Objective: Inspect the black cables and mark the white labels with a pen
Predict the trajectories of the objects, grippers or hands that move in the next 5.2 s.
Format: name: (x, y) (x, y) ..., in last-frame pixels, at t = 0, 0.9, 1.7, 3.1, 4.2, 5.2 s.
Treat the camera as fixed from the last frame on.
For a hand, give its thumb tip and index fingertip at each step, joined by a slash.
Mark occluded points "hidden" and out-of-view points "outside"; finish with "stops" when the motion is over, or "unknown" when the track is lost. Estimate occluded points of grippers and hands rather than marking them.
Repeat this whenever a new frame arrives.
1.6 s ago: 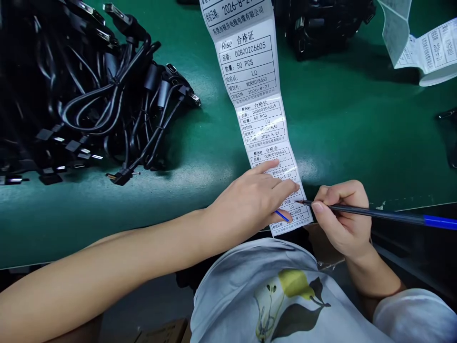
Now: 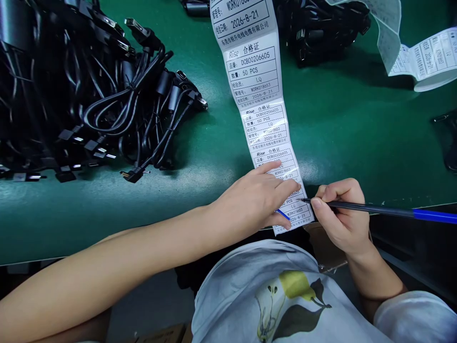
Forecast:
strip of white printed labels: (262, 110) (288, 97) (275, 100) (276, 96) (277, 95) (277, 100)
black ballpoint pen with blue end: (378, 210) (386, 209) (396, 189) (379, 180) (401, 181) (394, 205)
small blue pen cap: (283, 214) (285, 240) (279, 205) (286, 190) (287, 198) (284, 215)
left hand: (290, 225)/(294, 194) (298, 243)/(303, 216) (296, 204)/(289, 182) (295, 185)/(296, 174) (295, 187)/(297, 177) (305, 219)/(302, 185)
right hand: (310, 203)/(323, 203) (337, 183)/(345, 176) (330, 178)/(336, 182) (313, 175)/(323, 179) (333, 167)/(340, 168) (338, 199)/(345, 197)

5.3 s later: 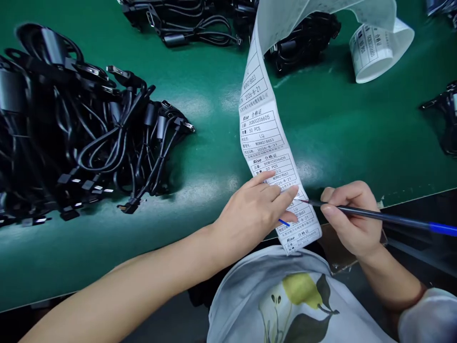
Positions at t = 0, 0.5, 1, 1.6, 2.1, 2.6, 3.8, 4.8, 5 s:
strip of white printed labels: (258, 112) (262, 117) (261, 116) (262, 115) (262, 114) (270, 117) (258, 135) (256, 128) (255, 126)
black ballpoint pen with blue end: (378, 216) (380, 204) (380, 204) (380, 204) (385, 195) (333, 206) (376, 203) (371, 196) (371, 197)
small blue pen cap: (283, 223) (291, 221) (290, 222) (290, 221) (290, 221) (290, 257) (277, 214) (282, 214) (282, 215)
left hand: (301, 218)/(297, 191) (301, 209)/(301, 192) (302, 210)/(303, 192) (302, 211)/(302, 191) (301, 211)/(302, 192) (304, 242)/(307, 222) (284, 216)/(291, 188) (290, 207)/(294, 190) (289, 208)/(294, 190)
right hand: (322, 207)/(334, 203) (316, 204)/(331, 204) (314, 204)/(326, 205) (315, 202)/(327, 204) (322, 197)/(335, 199) (306, 201)/(311, 186) (333, 202)/(329, 197) (305, 194)/(316, 196) (304, 195)/(316, 198)

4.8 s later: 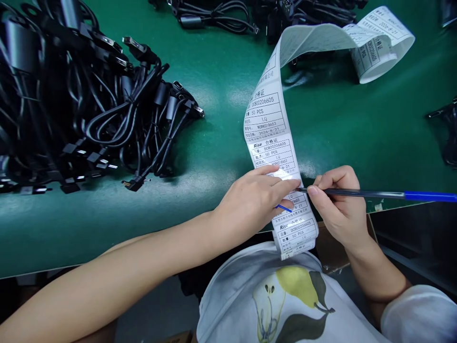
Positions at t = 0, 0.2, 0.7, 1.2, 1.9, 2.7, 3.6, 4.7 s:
strip of white printed labels: (266, 119) (265, 118) (266, 119) (266, 119) (305, 139) (289, 148) (283, 149) (283, 146)
black ballpoint pen with blue end: (376, 194) (375, 195) (375, 195) (377, 195) (325, 201) (387, 211) (376, 207) (388, 203)
small blue pen cap: (284, 208) (284, 208) (284, 208) (284, 208) (287, 246) (285, 224) (284, 218) (284, 218)
left hand: (292, 201)/(298, 185) (291, 202)/(298, 185) (291, 202)/(297, 184) (292, 201)/(298, 185) (300, 238)/(307, 228) (298, 218)/(291, 202) (295, 217)/(302, 192) (294, 217)/(300, 191)
right hand: (309, 189)/(320, 192) (308, 190)/(319, 193) (309, 189)/(320, 193) (310, 190)/(322, 193) (304, 197)/(310, 182) (346, 205)/(340, 203) (313, 202)/(327, 204) (322, 198)/(334, 199)

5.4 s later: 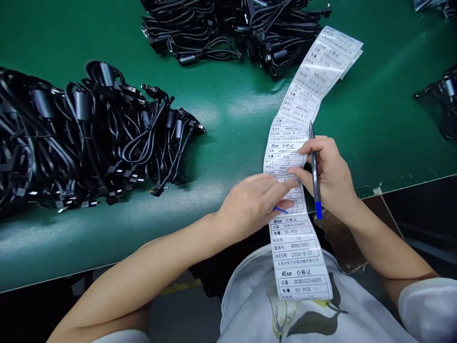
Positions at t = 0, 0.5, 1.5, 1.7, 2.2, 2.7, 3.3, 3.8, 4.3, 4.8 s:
strip of white printed labels: (287, 152) (275, 151) (277, 146) (277, 144) (277, 144) (277, 144) (278, 144) (293, 169) (277, 163) (278, 156)
black ballpoint pen with blue end: (314, 171) (345, 205) (367, 177) (363, 175) (357, 178) (358, 177) (359, 178) (346, 155) (306, 148) (394, 192)
small blue pen cap: (280, 210) (278, 197) (285, 191) (285, 190) (285, 191) (285, 191) (285, 191) (294, 226) (281, 204) (284, 199)
left hand: (293, 207)/(295, 188) (288, 194)/(280, 174) (291, 191)/(289, 177) (292, 191)/(292, 169) (291, 190)/(293, 168) (290, 190)/(293, 169) (290, 189)/(293, 168) (303, 221)/(305, 199) (293, 205)/(293, 185) (292, 203)/(291, 177)
right hand: (291, 167)/(301, 153) (305, 211)/(315, 183) (309, 180)/(318, 180) (308, 179)/(318, 180) (303, 178)/(312, 181) (304, 178)/(313, 181) (306, 177)/(314, 181) (311, 151)/(329, 132) (276, 159)/(293, 142) (339, 165)/(327, 162)

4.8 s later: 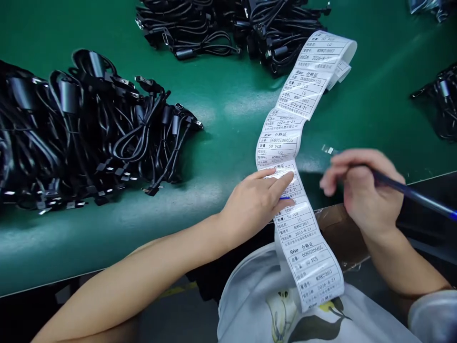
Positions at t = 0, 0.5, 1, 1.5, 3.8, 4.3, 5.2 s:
strip of white printed labels: (278, 154) (276, 150) (276, 149) (275, 148) (281, 147) (275, 136) (270, 133)
black ballpoint pen with blue end: (400, 189) (364, 166) (357, 165) (358, 165) hidden (317, 222) (321, 217)
small blue pen cap: (284, 198) (284, 189) (284, 187) (283, 186) (291, 206) (290, 204) (282, 188)
left hand: (293, 202)/(291, 175) (289, 190)/(291, 170) (290, 188)/(289, 166) (290, 187)/(290, 166) (297, 212)/(299, 185) (296, 208)/(299, 184) (290, 197)/(289, 174)
right hand: (344, 162)/(330, 159) (311, 171)/(322, 171) (305, 170)/(315, 172) (303, 171)/(314, 172) unknown

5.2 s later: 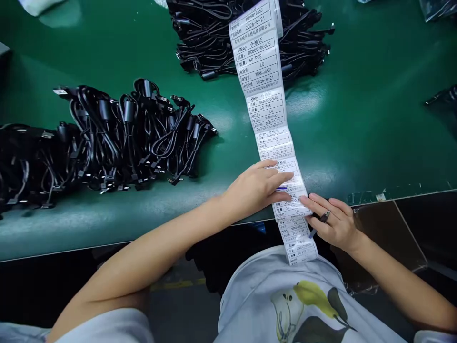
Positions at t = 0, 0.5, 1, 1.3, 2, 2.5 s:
black ballpoint pen with blue end: (321, 221) (365, 205) (348, 162) stops
small blue pen cap: (281, 189) (280, 180) (281, 186) stops
left hand: (288, 197)/(289, 176) (289, 184)/(288, 165) stops
right hand: (307, 215)/(310, 224) (330, 195)/(314, 188) (302, 170)/(315, 169) stops

